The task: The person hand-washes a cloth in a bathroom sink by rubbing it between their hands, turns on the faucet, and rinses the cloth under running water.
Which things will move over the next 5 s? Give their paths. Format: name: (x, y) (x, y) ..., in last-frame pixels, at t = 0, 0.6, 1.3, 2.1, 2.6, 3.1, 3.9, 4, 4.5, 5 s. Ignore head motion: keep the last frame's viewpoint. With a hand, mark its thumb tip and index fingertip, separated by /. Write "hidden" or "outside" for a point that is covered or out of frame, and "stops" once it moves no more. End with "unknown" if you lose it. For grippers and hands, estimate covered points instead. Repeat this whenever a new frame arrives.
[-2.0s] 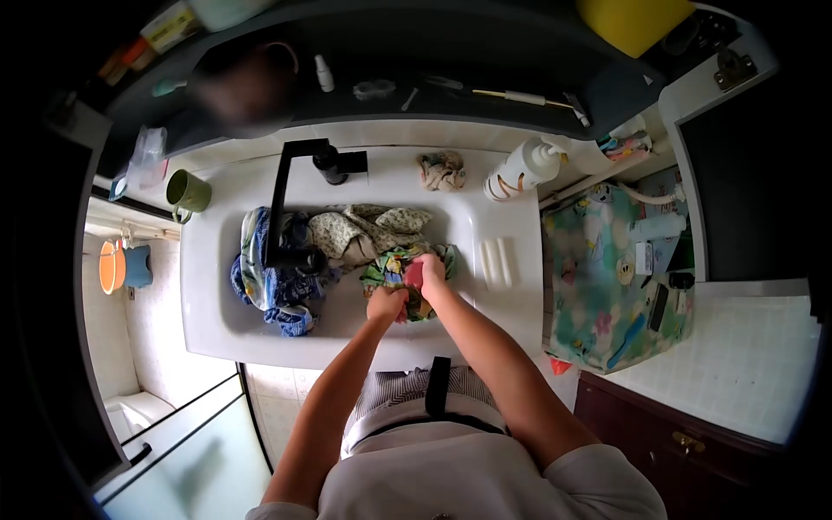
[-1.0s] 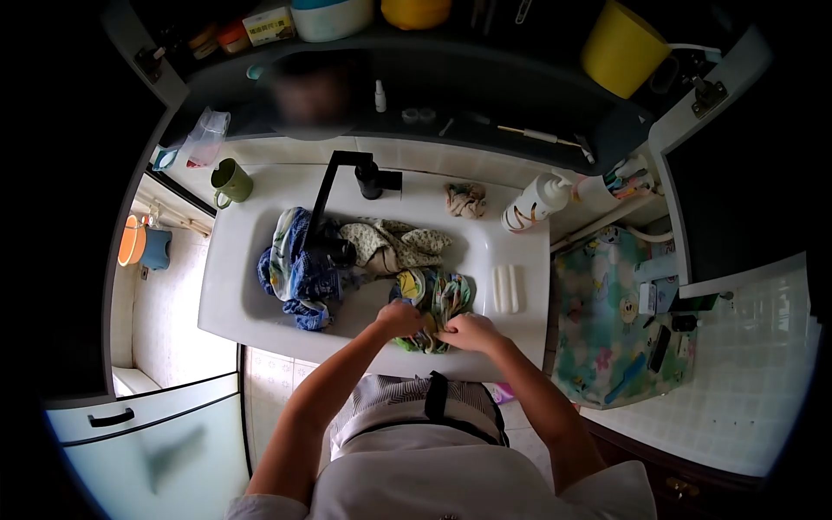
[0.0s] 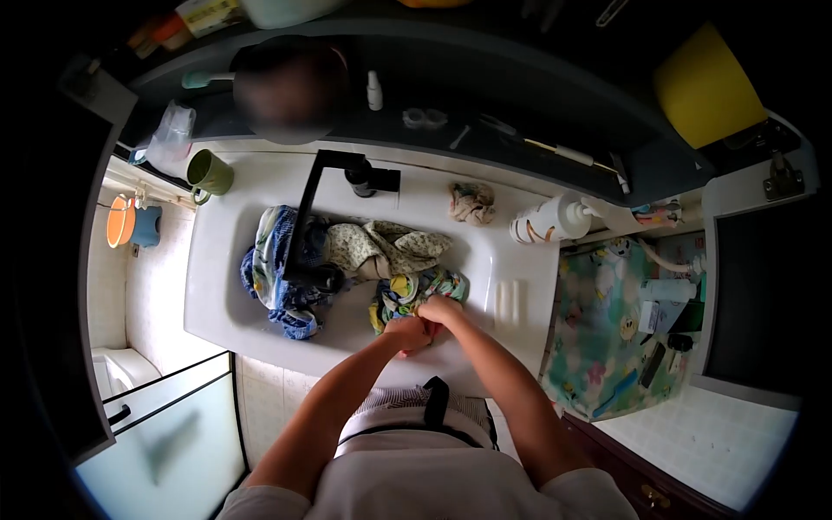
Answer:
multicolored floral cloth: (416, 299) (408, 313) (414, 318) (417, 308) (409, 317) (424, 317) (426, 325) (423, 314) (416, 294) (409, 304)
left hand: (428, 338)/(417, 338) (387, 321)/(379, 306) (408, 334)/(407, 341) (411, 294)/(407, 294) (396, 284)/(396, 288) (419, 284)/(405, 281) (409, 342)/(414, 353) (414, 329)/(422, 338) (400, 285)/(404, 294) (386, 307)/(395, 308)
right hand: (426, 312)/(427, 320) (429, 315)/(443, 310) (411, 325)/(410, 332) (423, 278)/(432, 289) (420, 282)/(434, 282) (410, 357)/(412, 354) (414, 346)/(419, 360) (428, 336)/(425, 352) (420, 289)/(423, 298) (420, 291)/(442, 278)

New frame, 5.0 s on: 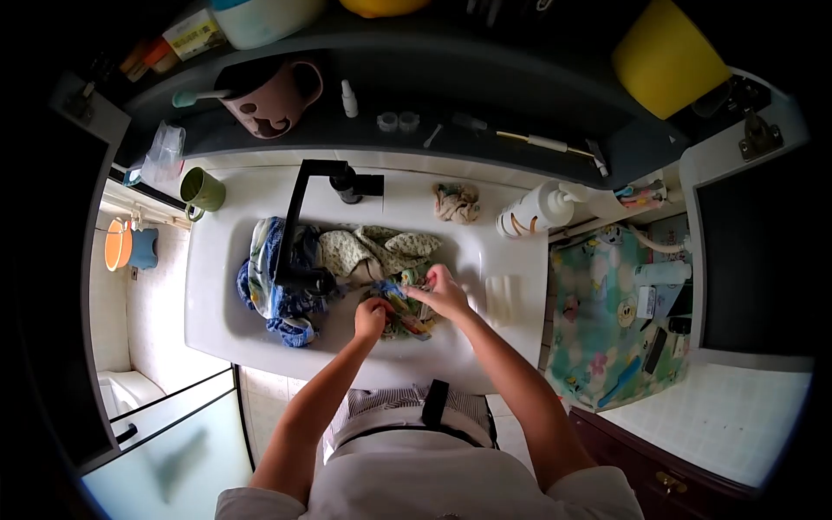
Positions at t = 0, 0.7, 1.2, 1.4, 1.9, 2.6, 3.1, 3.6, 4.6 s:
multicolored floral cloth: (402, 305) (405, 325) (397, 333) (393, 327) (404, 320) (406, 319) (406, 303) (403, 311) (413, 303)
left hand: (380, 309)/(389, 311) (423, 313)/(425, 295) (381, 349)/(376, 336) (409, 367)/(408, 374) (401, 339)/(394, 338) (412, 337)/(403, 341) (410, 314)/(406, 330) (386, 304)/(375, 303) (408, 313)/(377, 295)
right hand: (411, 291)/(432, 278) (395, 368)/(403, 364) (393, 307)/(417, 279) (405, 313)/(421, 295) (405, 361)/(411, 355) (423, 339)/(430, 350) (415, 299)/(424, 314) (420, 303)/(425, 307) (409, 320)/(415, 286)

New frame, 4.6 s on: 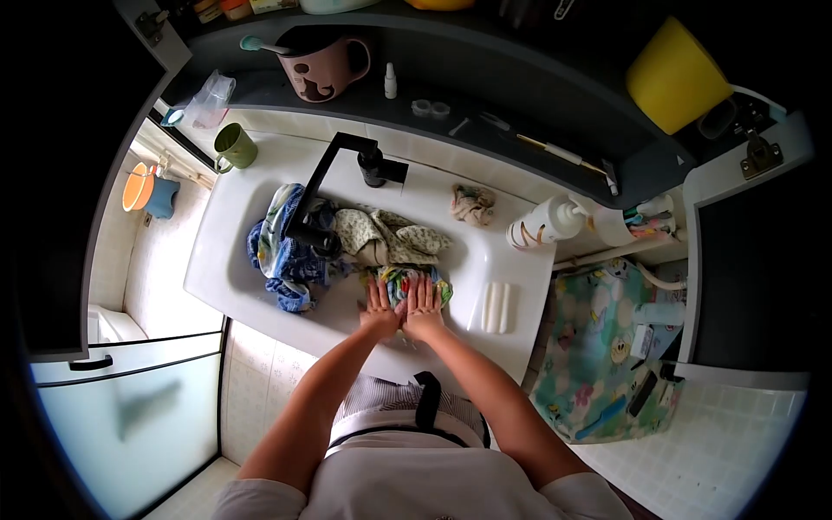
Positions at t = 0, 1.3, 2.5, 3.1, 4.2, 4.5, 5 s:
multicolored floral cloth: (412, 291) (391, 297) stops
left hand: (406, 303)/(379, 280) (344, 235)/(357, 235) (344, 228)/(361, 243) (368, 249)/(368, 245) (351, 272)/(358, 261) (350, 277)/(360, 254) (349, 269)/(358, 256)
right hand: (405, 310)/(417, 277) (408, 189)/(419, 185) (334, 256)/(336, 233) (320, 257)/(348, 253) (319, 260)/(336, 249) (318, 282)/(341, 254) (326, 269)/(343, 254)

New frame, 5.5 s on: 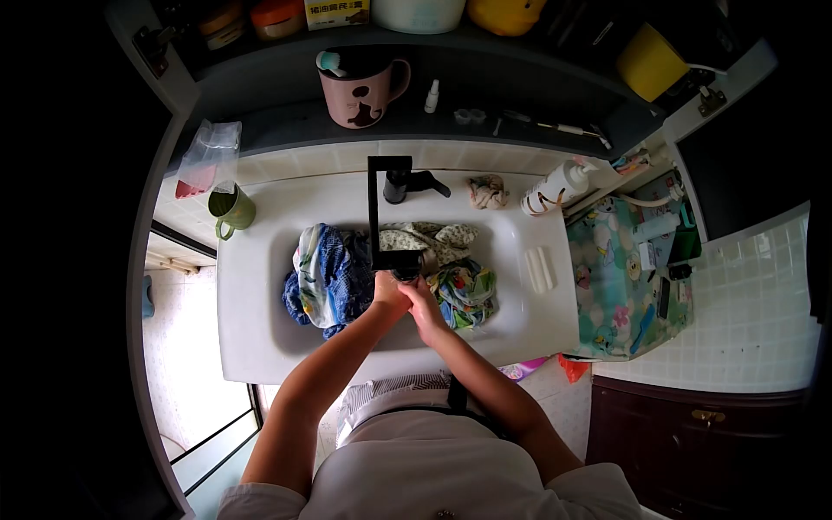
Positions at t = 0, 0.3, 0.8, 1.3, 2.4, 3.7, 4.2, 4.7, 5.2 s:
left hand: (410, 283)/(412, 273) (420, 283)/(420, 279) (414, 287)/(414, 276) (418, 276)/(418, 269) (413, 285)/(413, 272) (397, 301)/(390, 304) (401, 301)/(397, 305) (404, 301)/(400, 305) (411, 304)/(410, 298)
right hand: (404, 288)/(403, 271) (407, 289)/(403, 275) (407, 291)/(405, 272) (409, 291)/(405, 272) (414, 289)/(406, 273) (388, 308)/(390, 283) (391, 300)/(392, 287) (399, 300)/(405, 281) (404, 307)/(397, 291)

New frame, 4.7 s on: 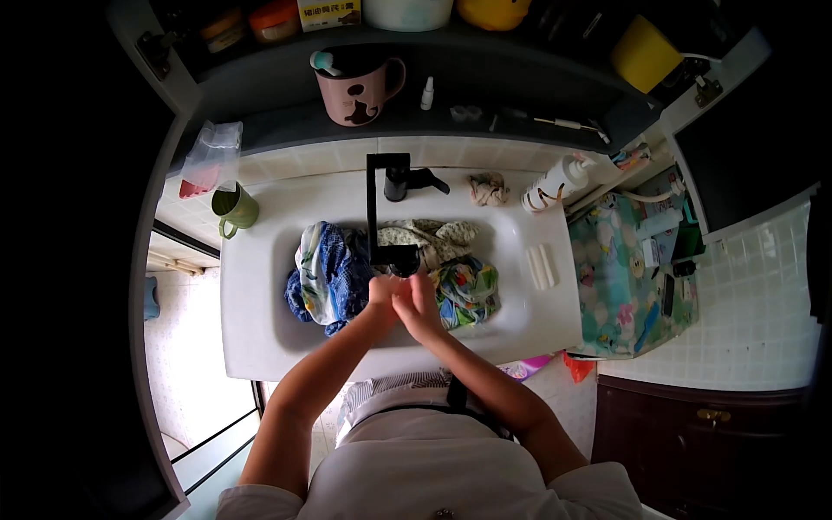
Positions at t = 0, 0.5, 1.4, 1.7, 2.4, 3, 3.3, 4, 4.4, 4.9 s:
multicolored floral cloth: (465, 291) (465, 291) (465, 291) (465, 291) (459, 286) (452, 292) (450, 292) (467, 299) (478, 289) (452, 301)
black swivel faucet spout: (372, 209) (372, 209) (404, 211) stops
left hand: (405, 298)/(401, 301) (412, 301)/(412, 295) (402, 299)/(405, 296) (417, 304)/(416, 299) (470, 324)/(464, 283) (445, 322)/(423, 291) (447, 314)/(437, 276) (468, 312)/(448, 278) (445, 291)/(450, 263) (453, 326)/(437, 278)
right hand: (398, 296)/(404, 276) (402, 301)/(395, 286) (446, 255)/(445, 239) (454, 246)/(454, 237) (461, 322)/(466, 277) (442, 312)/(432, 284) (445, 302)/(443, 278) (493, 262)/(480, 260) (526, 279)/(509, 267) (464, 325)/(465, 284)

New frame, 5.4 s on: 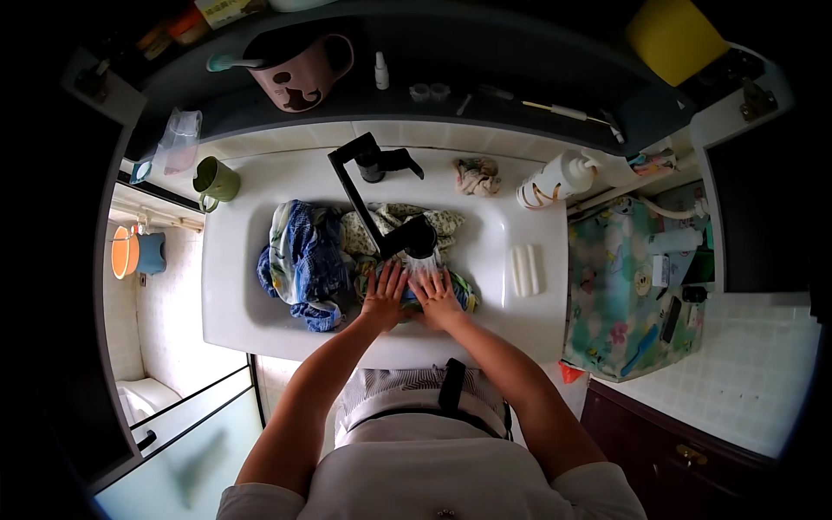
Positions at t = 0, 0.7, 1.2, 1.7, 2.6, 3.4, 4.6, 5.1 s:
left hand: (414, 311)/(402, 273) (417, 306)/(404, 268) (381, 285)/(354, 265) (421, 305)/(410, 296) (405, 286)/(406, 303) (402, 282)/(401, 300) (434, 281)/(426, 297) (425, 275)/(424, 291)
right hand: (411, 315)/(410, 278) (418, 301)/(413, 273) (435, 341)/(434, 333) (448, 332)/(446, 326) (411, 297)/(418, 315) (414, 298)/(417, 310) (446, 277)/(452, 287) (443, 268)/(444, 281)

